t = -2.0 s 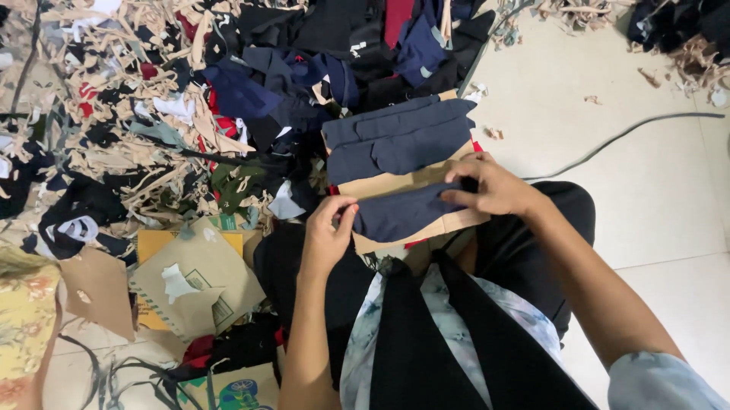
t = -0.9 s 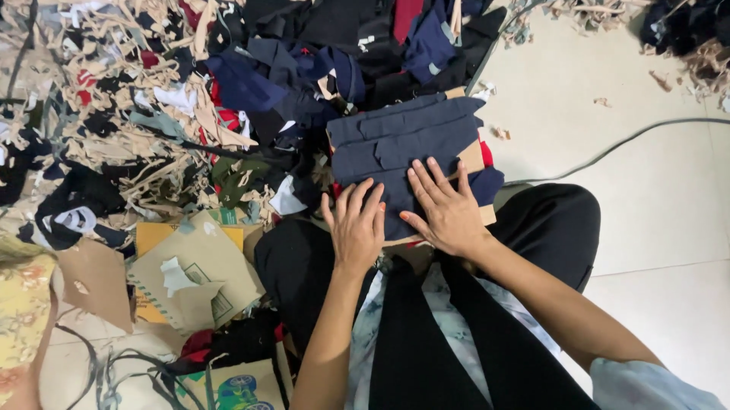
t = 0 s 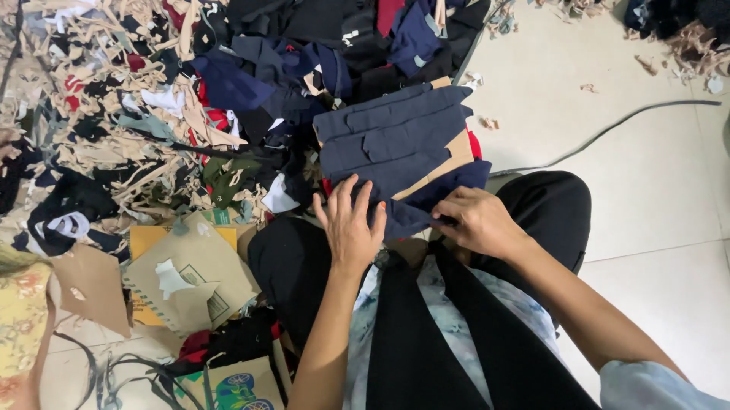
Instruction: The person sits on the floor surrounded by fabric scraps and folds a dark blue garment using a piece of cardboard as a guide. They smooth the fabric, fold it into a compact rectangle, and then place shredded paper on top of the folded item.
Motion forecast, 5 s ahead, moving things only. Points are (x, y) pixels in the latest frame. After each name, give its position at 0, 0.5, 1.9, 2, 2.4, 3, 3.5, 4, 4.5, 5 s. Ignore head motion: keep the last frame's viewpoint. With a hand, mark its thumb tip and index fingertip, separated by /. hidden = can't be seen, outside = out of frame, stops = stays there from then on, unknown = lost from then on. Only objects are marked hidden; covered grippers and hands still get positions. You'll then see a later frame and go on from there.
dark navy fabric strip: (439, 191) (425, 208) (407, 216) (405, 215) (408, 204) (433, 194) (437, 194) (426, 202) stops
left hand: (382, 203)/(370, 186) (411, 237)/(412, 230) (393, 215)/(394, 199) (390, 208)/(387, 197) (393, 206)/(393, 193) (385, 215)/(372, 208) (383, 221)/(376, 223) (346, 229)/(337, 222) (369, 222)/(367, 213) (356, 228)/(351, 221)
right hand: (437, 228)/(442, 220) (433, 194)/(435, 186) (407, 189)/(392, 185) (419, 175)/(397, 180) (423, 198)/(421, 179) (485, 168)/(504, 156) (484, 174)/(496, 175) (486, 185)/(486, 180) (485, 178)/(486, 172) (482, 183)/(483, 174)

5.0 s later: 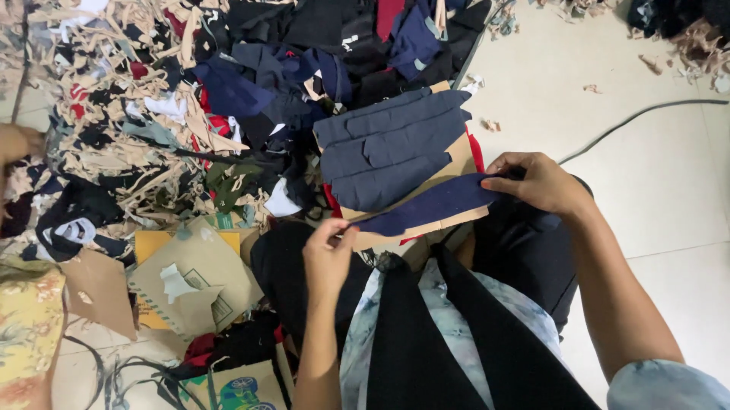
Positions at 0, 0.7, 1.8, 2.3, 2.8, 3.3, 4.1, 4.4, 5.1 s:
dark navy fabric strip: (424, 206) (407, 204) (422, 201) stops
slate blue fabric strip: hidden hidden (413, 197) (407, 198) (396, 144) (405, 158) (418, 148) (410, 150) (400, 151)
left hand: (354, 231)/(349, 224) (330, 228)/(321, 213) (386, 229)/(384, 207) (389, 228)/(384, 215) (357, 158)/(360, 153) (371, 175)/(370, 175) (401, 163)/(402, 163) (397, 159)/(399, 158) (389, 150)/(397, 149)
right hand: (479, 186)/(481, 177) (467, 183)/(479, 167) (449, 184)/(447, 171) (430, 201)/(432, 198) (441, 131)/(433, 125) (442, 152)/(441, 152) (438, 141)/(440, 139) (421, 154)/(424, 142) (400, 160)/(404, 158)

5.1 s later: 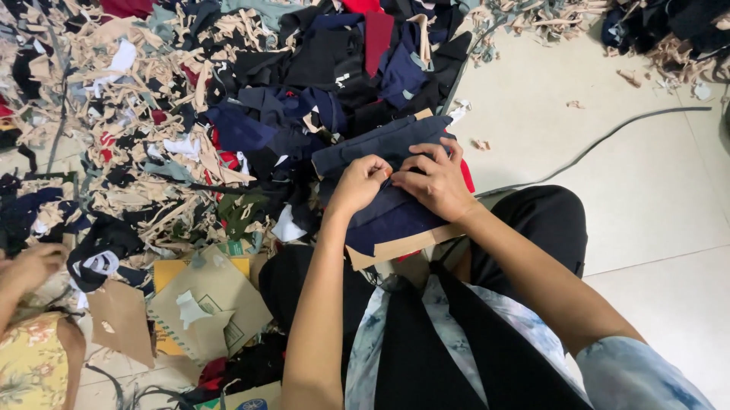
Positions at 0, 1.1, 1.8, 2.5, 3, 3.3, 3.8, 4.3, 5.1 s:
slate blue fabric strip: (394, 173) (394, 182) (409, 187) (468, 134) (451, 161) (450, 161) (464, 153) (442, 155) (422, 159)
left hand: (384, 172)/(392, 171) (389, 192)/(392, 174) (390, 209)/(399, 204) (423, 121)/(434, 116) (425, 138)/(433, 137) (427, 134)/(431, 127) (448, 119)/(443, 105) (419, 138)/(418, 127) (360, 160)/(341, 154)
right hand: (393, 181)/(397, 179) (414, 177)/(410, 175) (450, 182)/(450, 179) (524, 155)/(523, 147) (464, 229)/(460, 222) (462, 227)/(461, 220) (502, 209)/(497, 203) (428, 220)/(440, 179) (395, 208)/(413, 157)

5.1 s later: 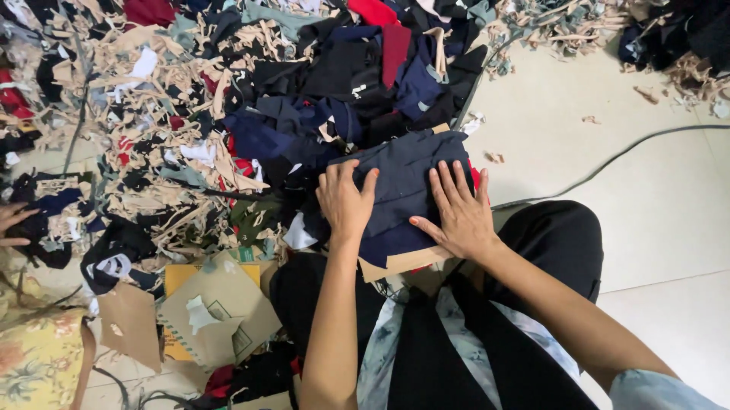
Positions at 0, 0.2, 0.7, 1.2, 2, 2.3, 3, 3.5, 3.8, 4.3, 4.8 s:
slate blue fabric strip: hidden hidden hidden hidden hidden hidden hidden (414, 260) (414, 263) (420, 277) (419, 295)
left hand: (375, 172)/(356, 165) (369, 174)/(361, 172) (376, 183)/(370, 175) (395, 260)/(394, 244) (368, 254)/(370, 254) (365, 253)/(367, 257) (362, 256)/(364, 264) (367, 269)/(365, 274) (368, 275)/(366, 279) (372, 298)/(369, 303) (371, 310)/(366, 309)
right hand: (409, 221)/(430, 170) (399, 220)/(411, 172) (407, 210)/(407, 176) (440, 239)/(440, 232) (458, 230)/(458, 226) (459, 230)/(461, 233) (468, 235)/(461, 238) (454, 242)/(458, 240) (448, 253)/(449, 242) (460, 271)/(467, 270) (463, 289)/(464, 286)

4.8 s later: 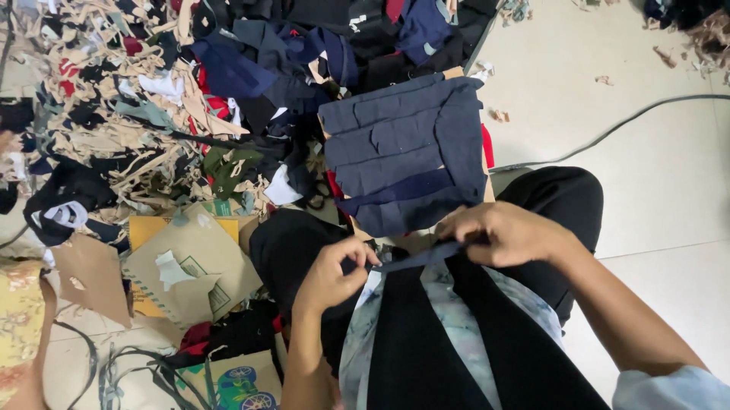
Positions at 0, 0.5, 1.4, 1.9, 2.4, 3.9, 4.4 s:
slate blue fabric strip: (419, 257) (402, 184) (410, 183) stops
left hand: (364, 272)/(359, 270) (354, 184)/(346, 181) (401, 144)/(395, 118) (398, 146)/(390, 121) (398, 129)/(375, 103) (137, 163)/(136, 143) (120, 144)/(88, 142)
right hand: (469, 253)/(470, 250) (449, 163)/(458, 159) (409, 146)/(414, 109) (405, 144)/(410, 107) (410, 133)/(420, 95) (108, 104)/(70, 69) (115, 97)/(96, 87)

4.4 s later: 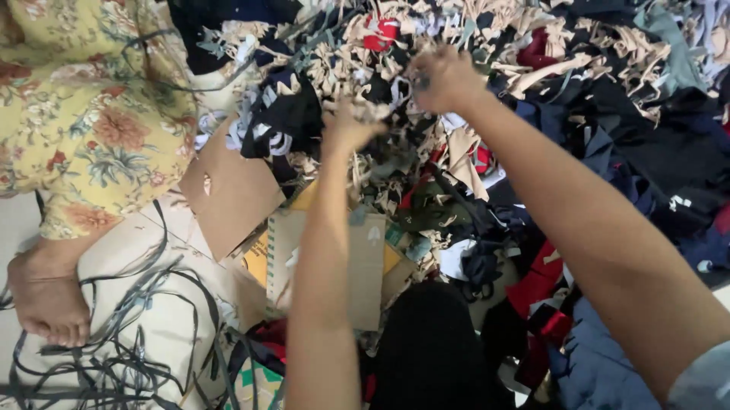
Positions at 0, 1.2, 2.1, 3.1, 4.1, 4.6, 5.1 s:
handful of shredded scraps: (390, 112) outside outside (707, 372) (665, 363) (698, 381) (663, 346)
left hand: (380, 125)/(349, 96) outside outside (668, 390)/(728, 370) (693, 350)/(678, 315) (728, 373)/(680, 340) (623, 315)/(619, 298)
right hand: (424, 91)/(414, 69) outside outside outside/(724, 406) (707, 404)/outside outside (683, 390)/outside

